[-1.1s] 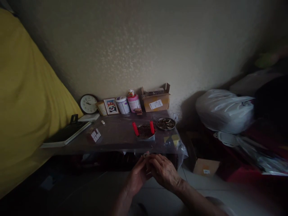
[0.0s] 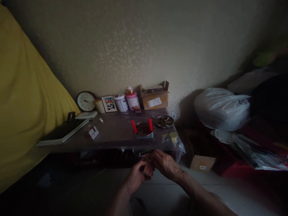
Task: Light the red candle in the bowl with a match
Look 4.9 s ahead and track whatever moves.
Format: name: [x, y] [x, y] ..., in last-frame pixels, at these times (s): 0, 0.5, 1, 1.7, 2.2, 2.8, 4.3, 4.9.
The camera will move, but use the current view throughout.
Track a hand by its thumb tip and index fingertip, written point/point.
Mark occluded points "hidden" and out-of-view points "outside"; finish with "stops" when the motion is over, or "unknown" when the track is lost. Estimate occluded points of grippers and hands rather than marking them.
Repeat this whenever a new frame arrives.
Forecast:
small brown matchbox: [148, 169] [149, 169] [149, 167] [147, 166] [147, 165] [145, 161] [148, 156] [145, 155]
left hand: [146, 161]/[151, 156] [147, 162]/[152, 158] [146, 161]/[151, 156] [144, 160]/[149, 155] [144, 160]/[149, 155] [142, 157]/[144, 151] stops
right hand: [154, 158]/[152, 161] [155, 158]/[151, 160] [154, 155]/[153, 156] [155, 155]/[153, 157] [154, 155]/[153, 156] [150, 166]/[149, 152] [155, 153]/[154, 150] [161, 145]/[160, 144]

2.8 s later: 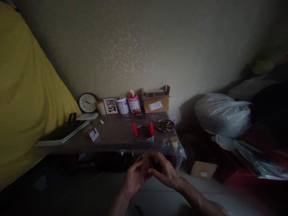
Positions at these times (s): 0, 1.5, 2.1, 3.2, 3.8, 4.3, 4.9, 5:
small brown matchbox: [145, 166] [148, 160] [145, 160] [146, 159] [144, 158] [144, 158] stops
wooden match: hidden hidden hidden [150, 157] [149, 156] [161, 144] [168, 139] [168, 139]
right hand: [150, 171]/[149, 156] [156, 158]/[154, 154] [161, 150]/[161, 149] [154, 157]/[152, 157] [154, 157]/[151, 157] [166, 144]/[164, 146] [173, 140]/[172, 142] [173, 140]/[172, 142]

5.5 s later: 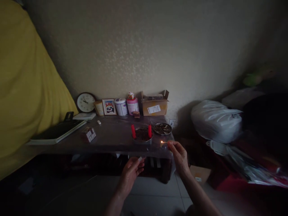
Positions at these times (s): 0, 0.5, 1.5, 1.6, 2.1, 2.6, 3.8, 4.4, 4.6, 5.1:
wooden match: [165, 143] [163, 142] [155, 130] [155, 129] [153, 125] [153, 124] [155, 125] [174, 129] [173, 133] [165, 126]
right hand: [170, 143]/[169, 145] [168, 142]/[168, 144] [159, 130]/[159, 131] [158, 129]/[159, 130] [156, 125]/[157, 126] [156, 124]/[156, 126] [158, 123]/[158, 125] [177, 129]/[178, 130] [174, 131]/[175, 132] [166, 126]/[167, 125]

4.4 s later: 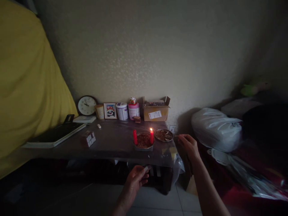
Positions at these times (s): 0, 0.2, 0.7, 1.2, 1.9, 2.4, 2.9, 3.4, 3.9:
small brown matchbox: [146, 170] [146, 170] [145, 169] [148, 172] [146, 176] [145, 176] [145, 174] stops
wooden match: [176, 136] [174, 140] [167, 133] hidden hidden hidden hidden hidden hidden
left hand: [144, 169]/[143, 171] [145, 170]/[143, 171] [143, 169]/[142, 170] [145, 172]/[145, 173] [148, 176]/[146, 171] [147, 177]/[147, 172] [146, 177]/[145, 168] [142, 170]/[146, 168] [143, 171]/[147, 169]
right hand: [179, 136]/[179, 138] [176, 139]/[177, 139] [168, 133]/[168, 132] [154, 163]/[152, 165] [150, 176]/[148, 175] [149, 177]/[148, 177] [150, 176]/[148, 175] [149, 177]/[147, 175] [148, 178]/[146, 174]

